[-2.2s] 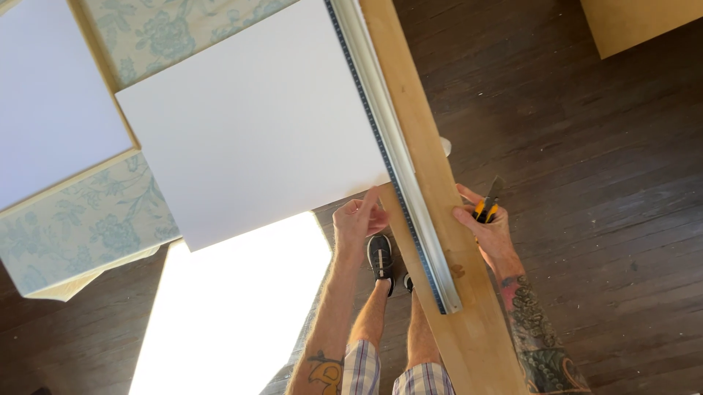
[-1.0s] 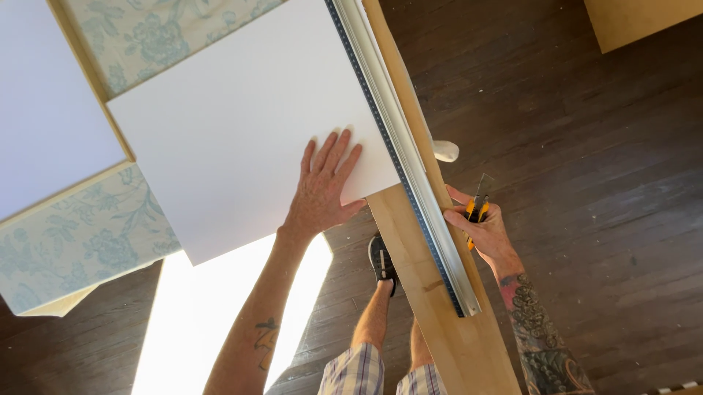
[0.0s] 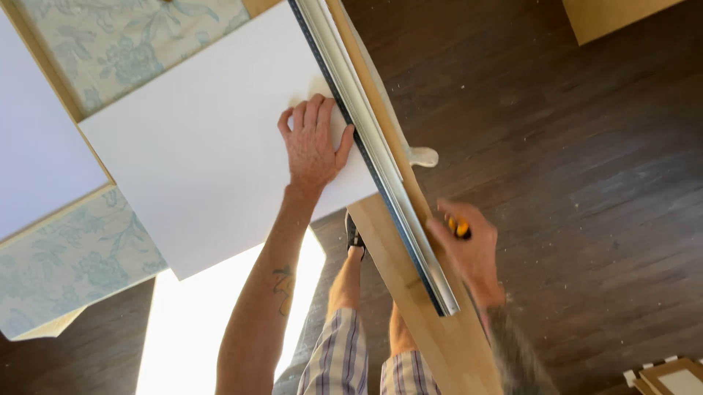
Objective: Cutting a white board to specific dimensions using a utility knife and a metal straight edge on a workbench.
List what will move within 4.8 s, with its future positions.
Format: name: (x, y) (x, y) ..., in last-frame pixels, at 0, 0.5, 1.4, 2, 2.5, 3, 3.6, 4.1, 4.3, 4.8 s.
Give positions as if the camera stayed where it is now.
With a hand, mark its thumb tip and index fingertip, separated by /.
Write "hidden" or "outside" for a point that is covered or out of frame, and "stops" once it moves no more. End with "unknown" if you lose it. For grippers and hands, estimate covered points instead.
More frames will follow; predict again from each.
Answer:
yellow and black utility knife: (458, 227) (414, 244) (417, 242) (418, 239) (417, 239) (418, 239) (418, 238) (418, 238) (418, 238) (428, 258)
metal straight edge with blue scale: (372, 148) (357, 118) (361, 129) stops
left hand: (350, 125)/(333, 103) (350, 75)/(324, 44) (349, 82)/(319, 35) stops
right hand: (433, 221)/(437, 205) (397, 243)/(416, 217) (398, 242)/(415, 214) (398, 239)/(413, 213) (396, 240)/(413, 213) (396, 241)/(413, 214) (395, 240)/(412, 213) (395, 240)/(412, 213) (396, 241)/(412, 214) (404, 262)/(420, 229)

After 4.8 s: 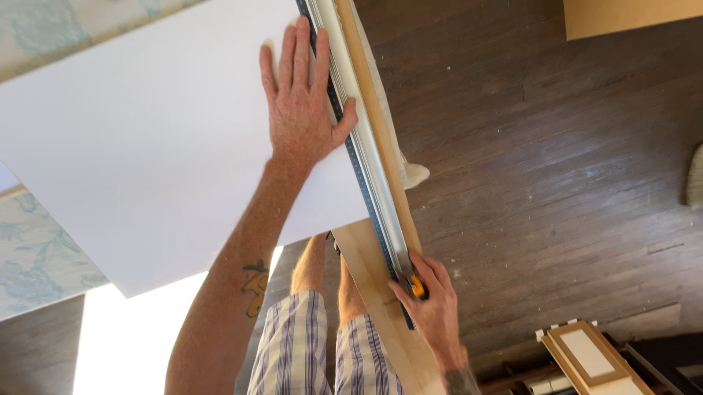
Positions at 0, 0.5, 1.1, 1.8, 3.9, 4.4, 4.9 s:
yellow and black utility knife: (417, 286) (439, 301) (439, 302) (426, 316) hidden (428, 337) (404, 247)
metal straight edge with blue scale: (361, 145) (359, 112) (359, 121) (354, 126) (364, 129) (376, 169) (372, 160)
left hand: (353, 95)/(322, 32) (360, 98)/(330, 31) (358, 96)/(328, 31) (354, 84)/(324, 27) (335, 6)/outside (338, 2)/outside outside
right hand: (392, 287)/(411, 255) (414, 302)/(444, 288) (412, 302)/(427, 280) (404, 313)/(423, 294) unknown

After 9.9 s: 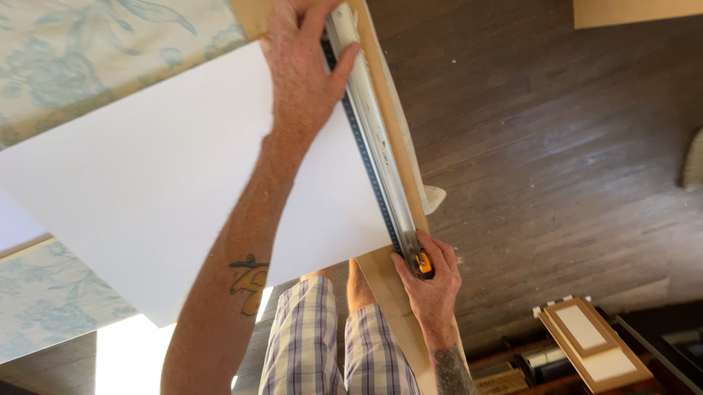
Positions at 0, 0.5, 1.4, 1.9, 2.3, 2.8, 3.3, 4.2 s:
yellow and black utility knife: (423, 262) (422, 261) (416, 219) (418, 219) (423, 216) (450, 216) (396, 65) (373, 55)
left hand: (356, 47)/outside (353, 49)/outside (380, 142)/(346, 50) (382, 166)/(351, 56) (385, 171)/(353, 53) (389, 172)/(357, 52) (384, 168)/(359, 52) (386, 167)/(358, 54)
right hand: (396, 256)/(418, 235) (394, 257)/(416, 235) (394, 222)/(406, 197) (393, 224)/(407, 198) (395, 223)/(412, 198) (432, 221)/(431, 204) (389, 88)/(403, 29) (375, 71)/(373, 18)

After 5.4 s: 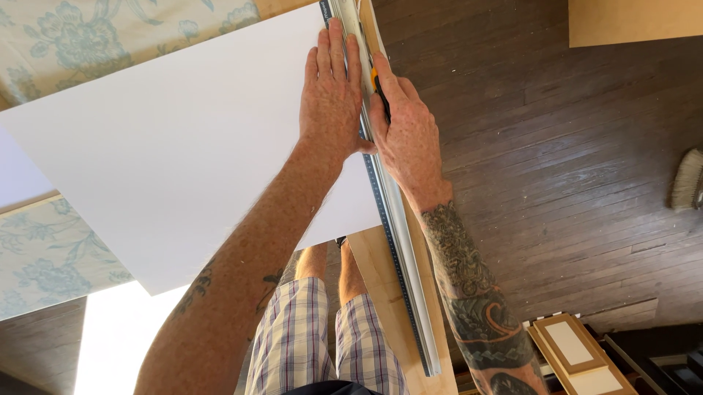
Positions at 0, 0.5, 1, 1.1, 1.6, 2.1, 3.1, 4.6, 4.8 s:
yellow and black utility knife: (377, 82) (388, 125) (401, 172) (404, 181) (417, 229) (436, 270) (366, 55) (417, 236) (425, 260)
left hand: (374, 147)/(353, 37) (374, 151)/(355, 38) (374, 156)/(353, 38) (375, 156)/(353, 40) (376, 157)/(349, 48) (377, 156)/(349, 48) (374, 152)/(355, 42) (375, 159)/(344, 75) (377, 156)/(342, 83)
right hand: (377, 97)/(378, 54) (389, 140)/(390, 100) (402, 187)/(401, 153) (405, 196)/(405, 161) (418, 244)/(417, 213) (437, 284)/(435, 252) (370, 79)/(368, 21) (416, 250)/(418, 211) (424, 276)/(427, 241)

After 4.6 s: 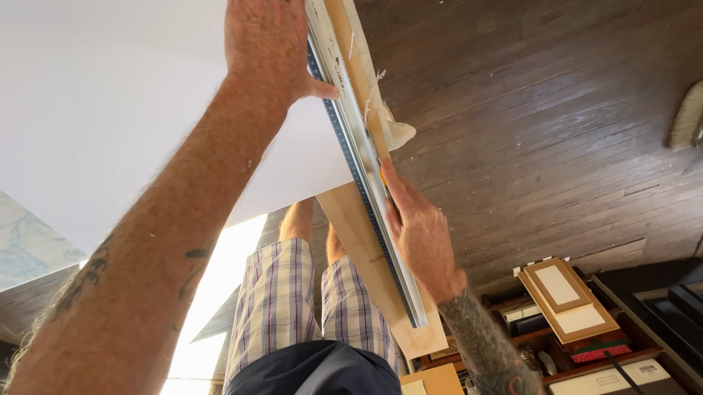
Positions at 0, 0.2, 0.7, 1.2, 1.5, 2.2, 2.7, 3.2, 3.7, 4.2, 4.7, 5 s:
yellow and black utility knife: (388, 189) (399, 215) (391, 75) outside outside (403, 251) (447, 260) (430, 253) (395, 225) (415, 212) (365, 62) (363, 0)
metal straight edge with blue scale: (351, 135) (354, 133) (350, 129) (346, 124) (347, 131) (345, 127) (414, 111) (410, 101) (328, 72) (318, 51) (312, 50) (311, 45)
left hand: (337, 103)/outside (339, 99)/(290, 7) (339, 97)/outside (338, 99)/outside (339, 101)/outside (334, 101)/outside (303, 24)/outside (301, 20)/outside outside outside outside outside
right hand: (388, 205)/(386, 161) (399, 232)/(400, 194) (385, 104)/(402, 47) outside (388, 14)/(405, 10) (376, 252)/(399, 242) (409, 256)/(430, 254) (393, 250)/(418, 237) (365, 231)/(392, 210) (383, 209)/(403, 194) (348, 77)/(371, 39) (315, 38)/outside

